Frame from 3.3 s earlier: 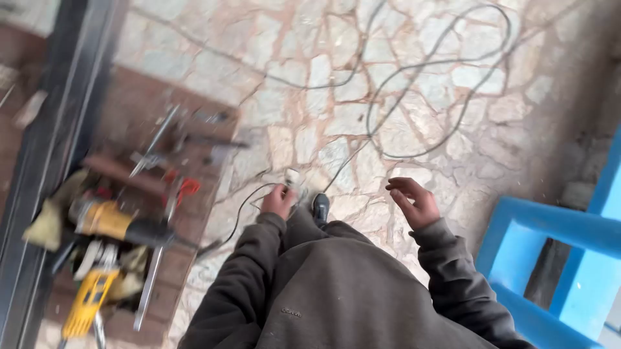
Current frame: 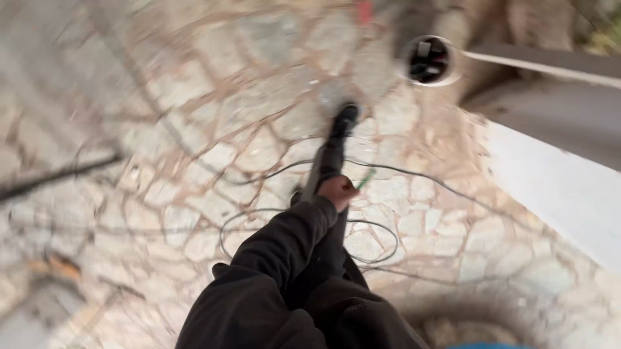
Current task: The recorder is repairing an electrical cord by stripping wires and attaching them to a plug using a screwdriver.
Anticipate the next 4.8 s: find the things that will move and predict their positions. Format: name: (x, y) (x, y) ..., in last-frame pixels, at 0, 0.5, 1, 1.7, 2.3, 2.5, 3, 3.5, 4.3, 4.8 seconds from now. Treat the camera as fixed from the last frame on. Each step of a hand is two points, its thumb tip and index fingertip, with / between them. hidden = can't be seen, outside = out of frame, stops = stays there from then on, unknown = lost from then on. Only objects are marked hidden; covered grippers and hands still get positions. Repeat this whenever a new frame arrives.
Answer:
green-handled screwdriver: (365, 181) (194, 336) (234, 290) (129, 322) outside outside outside outside outside outside
white plug housing: hidden hidden (170, 139) (140, 108) outside outside outside outside outside outside
black power cord: hidden hidden (146, 148) (104, 106) outside outside outside outside outside outside
left hand: (360, 190)/(352, 191) (179, 320)/(190, 311) (231, 289)/(233, 278) (129, 319)/(131, 323) outside outside outside outside outside outside
right hand: (568, 337)/(578, 312) (388, 219)/(381, 196) (248, 184)/(247, 171) (161, 100)/(147, 83) outside outside outside outside outside outside

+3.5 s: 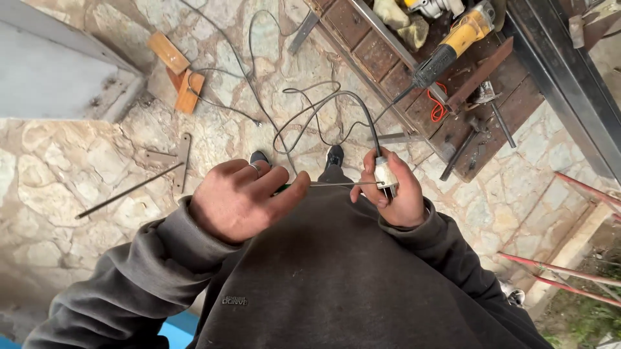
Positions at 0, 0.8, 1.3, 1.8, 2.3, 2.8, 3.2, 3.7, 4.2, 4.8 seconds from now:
green-handled screwdriver: (316, 184) (280, 197) (273, 202) (275, 195) (277, 185) (273, 192) (275, 193) (275, 189) (271, 195) (275, 191)
white plug housing: (384, 175) (363, 191) (354, 191) (347, 192) (354, 189) (359, 190) (350, 194) (348, 195) (350, 195) (353, 196)
gray pronged plug insert: (389, 191) (373, 207) (364, 206) (357, 206) (362, 202) (365, 202) (356, 207) (354, 207) (356, 207) (359, 208)
black power cord: (335, 95) (321, 101) (321, 102) (321, 102) (328, 97) (333, 97) (331, 104) (328, 107) (330, 107) (333, 106)
left hand: (282, 198)/(301, 176) (237, 209)/(264, 183) (233, 215)/(258, 193) (258, 208)/(245, 188) (265, 204)/(228, 183) (243, 183)/(233, 184) (244, 185)/(234, 182) (256, 193)/(239, 177) (255, 201)/(244, 180) (252, 195)/(249, 175)
right hand: (396, 154)/(373, 173) (386, 164)/(358, 182) (375, 166)/(350, 176) (367, 166)/(344, 174) (376, 165)/(353, 169) (381, 164)/(354, 170) (369, 169)/(341, 175) stops

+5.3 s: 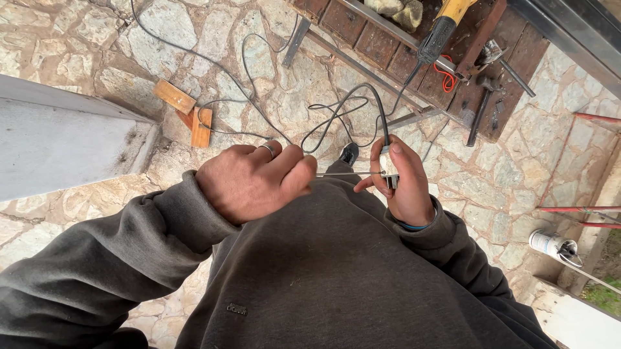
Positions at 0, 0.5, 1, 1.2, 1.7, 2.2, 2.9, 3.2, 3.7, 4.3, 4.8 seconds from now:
green-handled screwdriver: (321, 174) (322, 167) (320, 161) (317, 160) (391, 128) (406, 56) (379, 33) (358, 31) (322, 29) (321, 6) outside
white plug housing: (388, 164) (389, 163) (390, 156) (388, 156) (384, 134) (392, 75) (372, 66) (353, 69) (330, 80) (375, 132) (387, 105)
gray pronged plug insert: (392, 180) (393, 179) (394, 173) (392, 172) (387, 152) (394, 97) (369, 85) (345, 82) (320, 87) (358, 99) (398, 111)
black power cord: (351, 91) (350, 90) (350, 86) (349, 87) (352, 64) (364, 9) (368, 11) (360, 16) (356, 38) (358, 87) (367, 64)
left hand: (301, 182)/(291, 167) (306, 169)/(295, 157) (310, 170)/(294, 154) (292, 161)/(287, 152) (372, 151)/(370, 138) (385, 87)/(384, 70) (364, 59)/(357, 65) (344, 56)/(341, 67) (312, 55)/(308, 61) (323, 35)/(333, 22) (370, 71)/(375, 62)
right hand: (395, 144)/(372, 155) (398, 142)/(373, 155) (400, 137)/(376, 145) (398, 136)/(373, 145) (398, 113)/(372, 128) (397, 61)/(374, 74) (383, 59)/(363, 66) (379, 60)/(348, 70) (336, 70)/(328, 77) (365, 125)/(367, 128) (369, 102)/(379, 99)

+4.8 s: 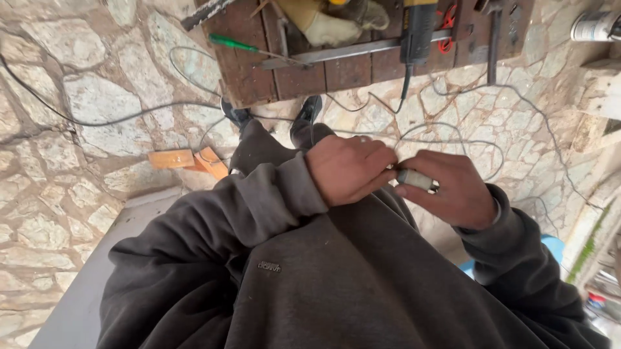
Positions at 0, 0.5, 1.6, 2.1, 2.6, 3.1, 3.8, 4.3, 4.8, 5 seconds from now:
white plug housing: (418, 180) (535, 168) (419, 229) (379, 209) (383, 236) (363, 206) (290, 90) (291, 70) (292, 48) (292, 48)
gray pronged plug insert: (434, 186) (545, 175) (405, 203) (378, 190) (382, 212) (401, 188) (433, 327) (484, 263) (398, 165) (383, 158)
black power cord: (374, 145) (343, 130) (394, 167) (353, 149) (358, 161) (340, 146) (314, 118) (324, 101) (314, 118) (310, 138)
left hand: (391, 182)/(389, 162) (371, 187)/(366, 182) (397, 196)/(398, 182) (371, 184)/(365, 177) (376, 207)/(363, 199) (347, 186)/(354, 183) (296, 81)/(295, 75) (292, 27)/(266, 15) (286, 114)/(288, 120) (287, 121)/(291, 122)
right hand: (398, 188)/(404, 168) (504, 174)/(497, 162) (404, 211)/(420, 204) (385, 193)/(384, 188) (380, 229)/(395, 210) (401, 200)/(404, 177) (437, 309)/(412, 316) (502, 271)/(466, 259) (408, 167)/(387, 175) (390, 161)/(373, 169)

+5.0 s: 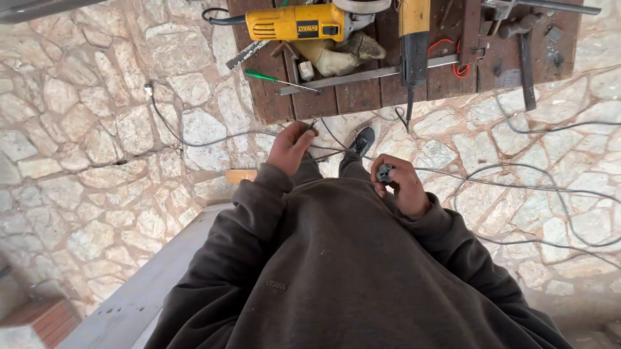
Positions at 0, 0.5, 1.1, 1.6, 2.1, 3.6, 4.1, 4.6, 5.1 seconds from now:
gray pronged plug insert: (385, 173) (350, 119) (301, 166) (316, 162) (314, 181) hidden (317, 194) (325, 199) (333, 203)
black power cord: (330, 150) (310, 144) (269, 168) (280, 170) (281, 197) (276, 201) (282, 194) (287, 184) (291, 188)
left hand: (311, 132)/(316, 135) (298, 170)/(307, 163) (270, 177)/(274, 169) (269, 179)/(275, 171) (258, 205)/(266, 201) (246, 202)/(265, 214) (263, 200)/(276, 199) (278, 192)/(285, 188) (278, 194)/(282, 195)
right hand: (391, 175)/(376, 182) (356, 94)/(351, 110) (288, 170)/(292, 166) (299, 178)/(307, 176) (297, 197)/(307, 197) (299, 200)/(305, 209) (300, 200)/(304, 193) (304, 186)/(303, 181) (311, 192)/(302, 183)

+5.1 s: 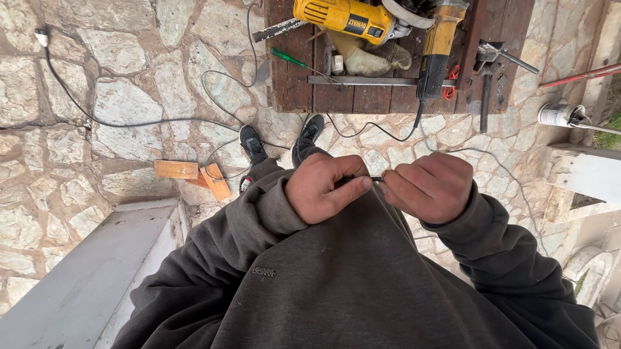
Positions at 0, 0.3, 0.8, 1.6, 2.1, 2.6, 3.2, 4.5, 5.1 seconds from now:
green-handled screwdriver: (305, 66) (305, 66) (305, 66) (305, 66) (305, 66) (305, 66) (305, 66) (270, 68) (316, 89)
gray pronged plug insert: (413, 192) (415, 194) (426, 186) (419, 192) (412, 179) (399, 185) (383, 140) (436, 172) (455, 169)
black power cord: (373, 179) (374, 181) (363, 172) (369, 173) (366, 170) (371, 176) (363, 129) (447, 131) (459, 124)
left hand: (367, 184)/(361, 186) (369, 188)/(367, 186) (359, 179)/(358, 177) (367, 182)/(368, 172) (361, 178)/(360, 162) (368, 184)/(373, 171) (371, 161)/(370, 152) (255, 66)/(259, 48) (306, 85)/(305, 72)
right hand: (387, 182)/(390, 173) (388, 189)/(395, 186) (407, 184)/(397, 175) (389, 181)/(398, 172) (406, 186)/(424, 168) (391, 201)/(392, 167) (399, 139)/(379, 133) (452, 165)/(426, 163) (475, 171)/(435, 168)

